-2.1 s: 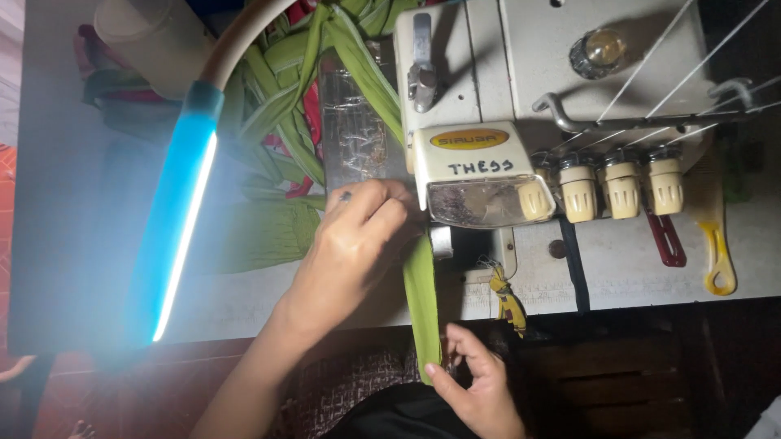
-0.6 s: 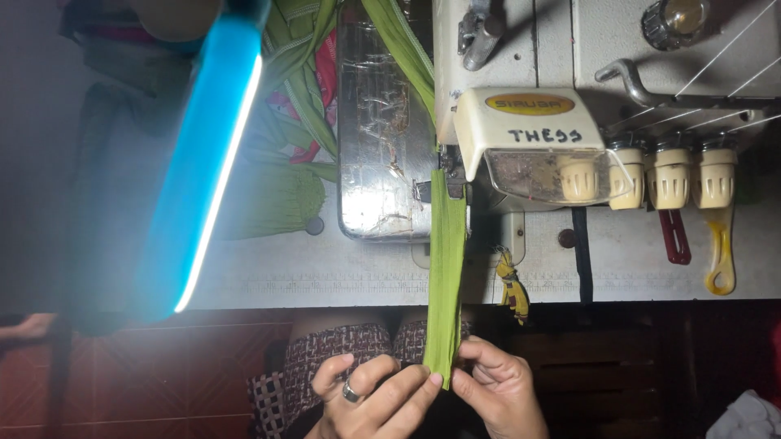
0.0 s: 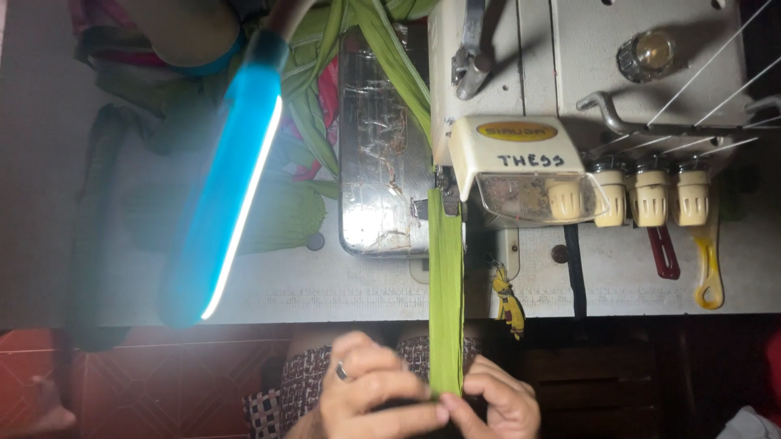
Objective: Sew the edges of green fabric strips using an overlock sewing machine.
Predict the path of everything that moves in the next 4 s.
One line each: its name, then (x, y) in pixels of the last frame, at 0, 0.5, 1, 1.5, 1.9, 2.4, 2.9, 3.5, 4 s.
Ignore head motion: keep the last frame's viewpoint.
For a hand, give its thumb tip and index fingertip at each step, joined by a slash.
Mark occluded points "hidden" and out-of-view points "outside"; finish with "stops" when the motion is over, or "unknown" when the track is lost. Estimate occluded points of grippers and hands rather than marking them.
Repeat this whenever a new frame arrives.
green fabric strip: (447, 287) (435, 251) (418, 212) (395, 144) (378, 95) stops
green fabric strip: hidden hidden hidden hidden hidden (257, 246) (395, 331) (369, 333) (350, 327)
tangled chain of green strips with white edging: (305, 61) (305, 61) (305, 61) (248, 102) (282, 89) (288, 98) stops
left hand: (439, 423)/(446, 399) (431, 315)/(426, 277) (404, 260)/(383, 219) (385, 112)/(387, 104) (260, 155)/(249, 143) (255, 255)/(258, 266) (391, 338)/(412, 327) (316, 341)/(316, 342) (324, 315)/(320, 312)
right hand: (440, 389)/(451, 399) (430, 339)/(435, 358) (434, 271)/(442, 314) (442, 309)/(444, 349) (434, 320)/(444, 357) (429, 324)/(436, 355) (414, 354)/(419, 337) (429, 342)/(429, 341) (436, 332)/(442, 351)

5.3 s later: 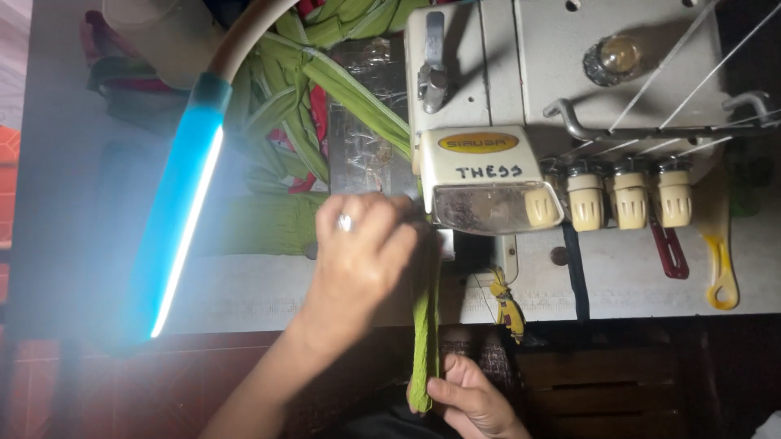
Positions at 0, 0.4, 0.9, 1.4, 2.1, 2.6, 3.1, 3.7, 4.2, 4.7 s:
green fabric strip: (423, 317) (431, 342) (432, 270) (433, 280) (427, 281) (417, 259) (397, 212) (329, 112) (299, 107) (299, 107)
tangled chain of green strips with white edging: (287, 73) (287, 73) (287, 73) (287, 73) (287, 73) (287, 73) (287, 73) (266, 107) stops
left hand: (408, 229)/(407, 236) (445, 285)/(444, 234) (423, 348)/(439, 295) (416, 378)/(430, 368) (414, 402)/(419, 384) (415, 307)/(409, 272) (391, 252)/(373, 215) (278, 73)/(299, 44) (301, 255)/(280, 256) (257, 246)/(262, 249)
right hand: (426, 386)/(418, 381) (429, 408)/(422, 406) (430, 390)/(419, 380) (437, 378)/(434, 355) (433, 380)/(434, 386) (420, 336)/(423, 351) (429, 262)/(431, 304) (419, 351)/(436, 392) (395, 362)/(420, 395) (358, 359)/(374, 367)

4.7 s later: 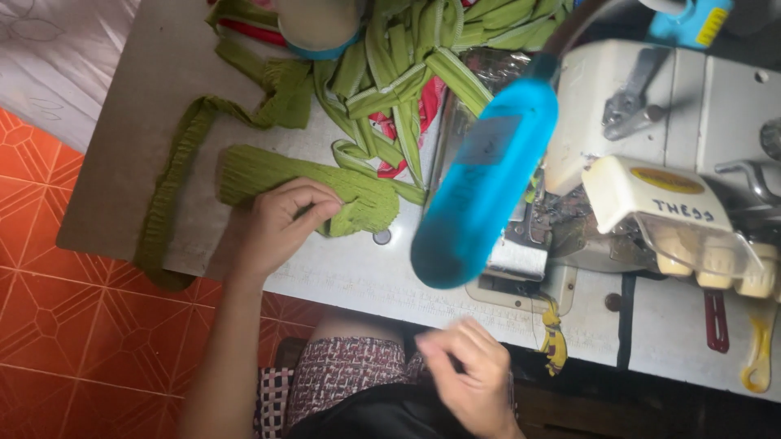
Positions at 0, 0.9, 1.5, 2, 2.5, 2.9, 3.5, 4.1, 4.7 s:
green fabric strip: (348, 210) (396, 282) (426, 300) (436, 301) (434, 305) (438, 304) (452, 316) (536, 326) (568, 314)
left hand: (336, 209)/(338, 213) (466, 306)/(465, 298) (426, 324)/(428, 316) (377, 288)/(382, 283) (364, 297)/(369, 289) (364, 284)/(366, 275) (379, 280)/(386, 277) (526, 229)/(529, 242) (537, 299)/(543, 253)
right hand: (419, 341)/(432, 352) (486, 346)/(480, 325) (469, 334)/(464, 324) (483, 331)/(483, 324) (491, 329)/(492, 328) (482, 308)/(503, 328) (488, 337)/(495, 336) (459, 374)/(474, 388) (493, 384)/(502, 397)

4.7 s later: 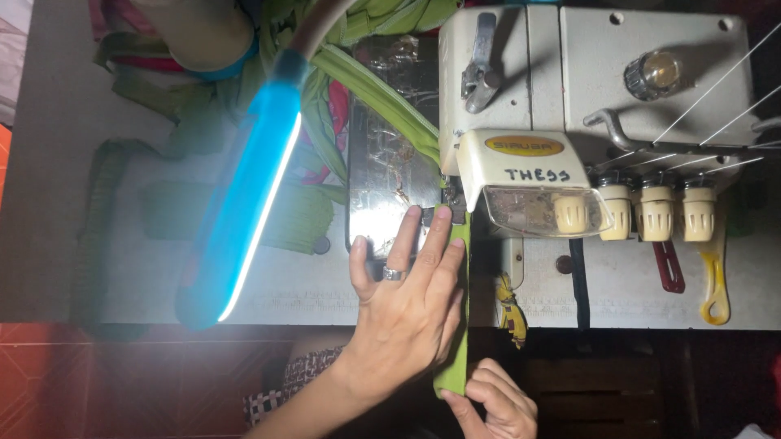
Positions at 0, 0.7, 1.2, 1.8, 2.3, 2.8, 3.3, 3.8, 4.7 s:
green fabric strip: (458, 311) (447, 243) (433, 181) (410, 144) stops
green fabric strip: hidden hidden hidden hidden (305, 252) (349, 301) (344, 310) (348, 316) (340, 307)
left hand: (461, 289)/(458, 242) (444, 285)/(440, 259) (448, 237)/(414, 193) (299, 259)/(276, 240) (308, 268)/(314, 268) (364, 341)/(342, 316) (305, 312)/(304, 317) (295, 330)/(287, 322) (292, 302)/(264, 298)
right hand: (438, 381)/(450, 392) (447, 322)/(455, 300) (469, 270)/(458, 250) (424, 358)/(414, 344) (395, 338)/(387, 327) (400, 342)/(405, 320) (415, 331)/(411, 329) (413, 332)/(417, 334) (409, 312)/(414, 304)

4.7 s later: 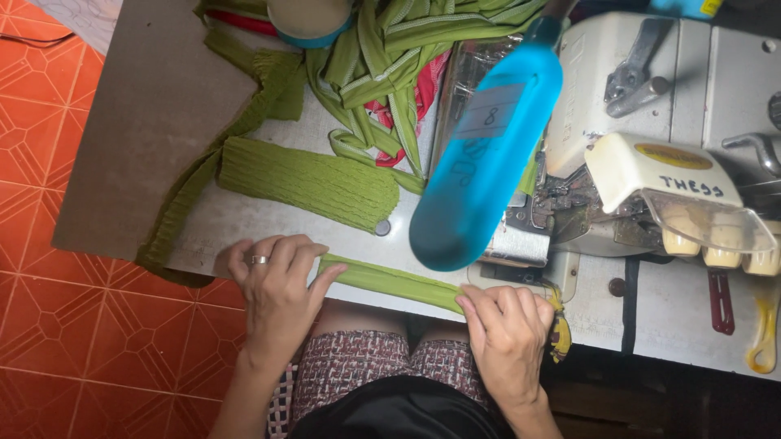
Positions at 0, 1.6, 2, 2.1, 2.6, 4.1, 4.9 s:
green fabric strip: (393, 282) (429, 349) (439, 339) (500, 344) (443, 341) (517, 291) (534, 300)
left hand: (346, 269)/(321, 261) (436, 352)/(458, 357) (371, 289)/(393, 286) unknown
right hand: (459, 297)/(466, 290) (495, 412)/(483, 412) (556, 403)/(530, 387) (568, 395)/(553, 382) (567, 381)/(559, 371) (526, 362)/(524, 343) (577, 361)/(583, 346)

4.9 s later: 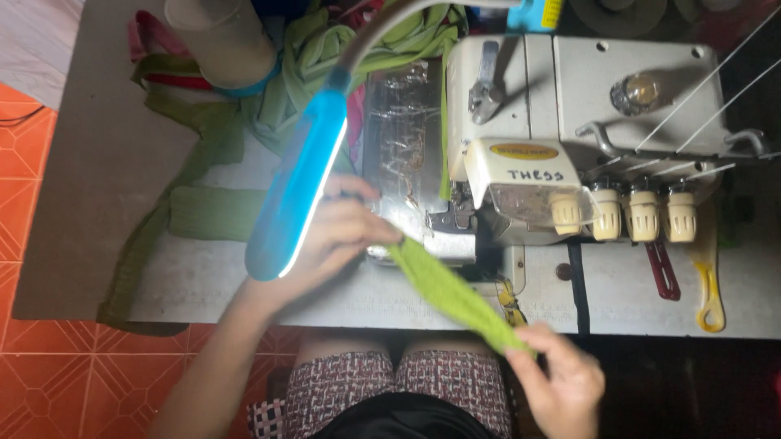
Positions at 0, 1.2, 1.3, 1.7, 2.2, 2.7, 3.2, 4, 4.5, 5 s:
green fabric strip: (454, 294) (439, 302) (437, 301) (428, 337) (455, 341) (449, 285) (445, 238) (414, 89) (415, 69) (415, 69)
tangled chain of green strips with white edging: (323, 67) (323, 67) (323, 67) (323, 67) (323, 67) (323, 67) (323, 67) (308, 90) (314, 91) (314, 91)
left hand: (378, 227)/(396, 219) (380, 237)/(361, 245) (380, 236)/(364, 237) (402, 264)/(402, 236) (470, 286)/(469, 231) (443, 301)/(443, 253) (436, 274)/(422, 243) (403, 106)/(412, 78) (324, 266)/(295, 264) (293, 250)/(294, 249)
right hand: (512, 345)/(515, 331) (491, 365)/(485, 366) (487, 368)/(480, 372) (442, 400)/(437, 400) (438, 395)/(440, 406) (435, 372)/(435, 394) (448, 296)/(440, 320) (438, 318)/(428, 358) (426, 318)/(423, 350) (419, 319)/(412, 343)

